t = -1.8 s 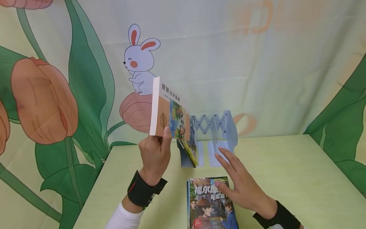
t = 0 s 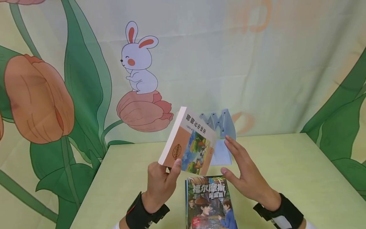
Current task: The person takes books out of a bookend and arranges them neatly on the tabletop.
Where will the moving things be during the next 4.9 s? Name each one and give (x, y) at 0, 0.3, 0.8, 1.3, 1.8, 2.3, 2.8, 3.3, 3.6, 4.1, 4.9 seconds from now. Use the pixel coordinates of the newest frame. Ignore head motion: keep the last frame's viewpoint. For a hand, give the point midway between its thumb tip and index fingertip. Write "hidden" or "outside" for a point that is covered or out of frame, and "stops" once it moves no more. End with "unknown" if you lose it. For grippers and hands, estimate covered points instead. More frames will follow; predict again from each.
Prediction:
pink and white illustrated book: (190, 144) (195, 150) (202, 160) (203, 164) (203, 167) (204, 170) (204, 171) (209, 165) (209, 166) (209, 172) (210, 186)
left hand: (176, 152) (179, 156) (185, 164) (185, 165) (182, 161) (181, 161) (182, 160) (193, 174) (192, 174) (188, 168) (185, 171)
right hand: (216, 151) (216, 149) (216, 147) (213, 149) (213, 151) (214, 154) (216, 156) (220, 153) (220, 154) (218, 160) (217, 169)

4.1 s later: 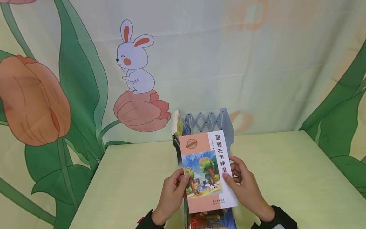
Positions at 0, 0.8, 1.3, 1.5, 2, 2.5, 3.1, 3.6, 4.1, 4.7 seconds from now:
pink and white illustrated book: (207, 171) (208, 185) (209, 191) (209, 193) (209, 196) (209, 198) (208, 200) stops
left hand: (186, 168) (184, 171) (184, 172) (184, 174) (184, 177) (184, 180) (184, 182) (184, 182) (185, 184) (185, 186)
right hand: (216, 160) (215, 168) (215, 173) (215, 174) (214, 176) (213, 178) (213, 180) (212, 181) stops

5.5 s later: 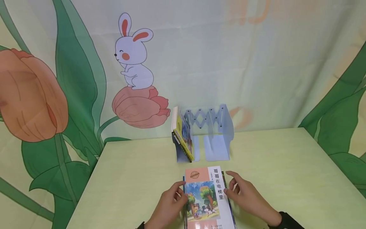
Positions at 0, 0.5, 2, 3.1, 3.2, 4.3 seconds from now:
left hand: (183, 179) (182, 173) (169, 149) (170, 137) (170, 136) (172, 134)

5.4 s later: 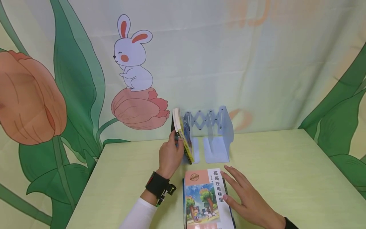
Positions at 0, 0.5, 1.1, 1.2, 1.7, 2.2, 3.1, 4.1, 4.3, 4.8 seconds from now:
dark Sherlock Holmes book: (178, 139) (178, 139) (177, 137) (177, 137) (177, 137) (177, 135) (172, 129) (167, 125) (166, 124) (164, 122)
left hand: (174, 132) (175, 132) (175, 133) (175, 133) (174, 133) (172, 134) (166, 132) (160, 131) (160, 130) (158, 128)
right hand: (214, 177) (215, 177) (216, 176) (216, 175) (216, 176) (216, 175) (213, 170) (211, 164) (212, 164) unknown

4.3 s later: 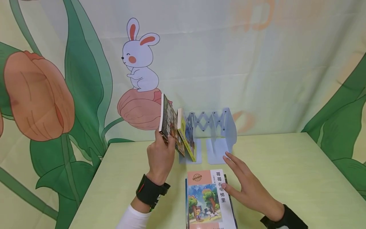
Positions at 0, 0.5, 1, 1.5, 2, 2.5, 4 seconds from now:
dark Sherlock Holmes book: (171, 124) (169, 122) (168, 120) (167, 118) (177, 117) (190, 125) (207, 155)
left hand: (165, 130) (163, 128) (162, 129) (159, 128) (163, 130) (172, 135) (183, 148)

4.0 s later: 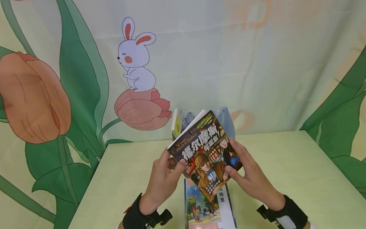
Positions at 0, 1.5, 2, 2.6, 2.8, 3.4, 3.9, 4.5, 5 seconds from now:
dark Sherlock Holmes book: (205, 155) (212, 171) (212, 172) (212, 168) (212, 169) (213, 176) (212, 184) (213, 193) (212, 200)
left hand: (180, 148) (184, 147) (185, 150) (188, 160) (188, 161) (184, 163) (184, 167) (185, 175) (186, 180)
right hand: (220, 151) (224, 150) (225, 152) (226, 151) (227, 150) (222, 160) (221, 165) (220, 173) (220, 179)

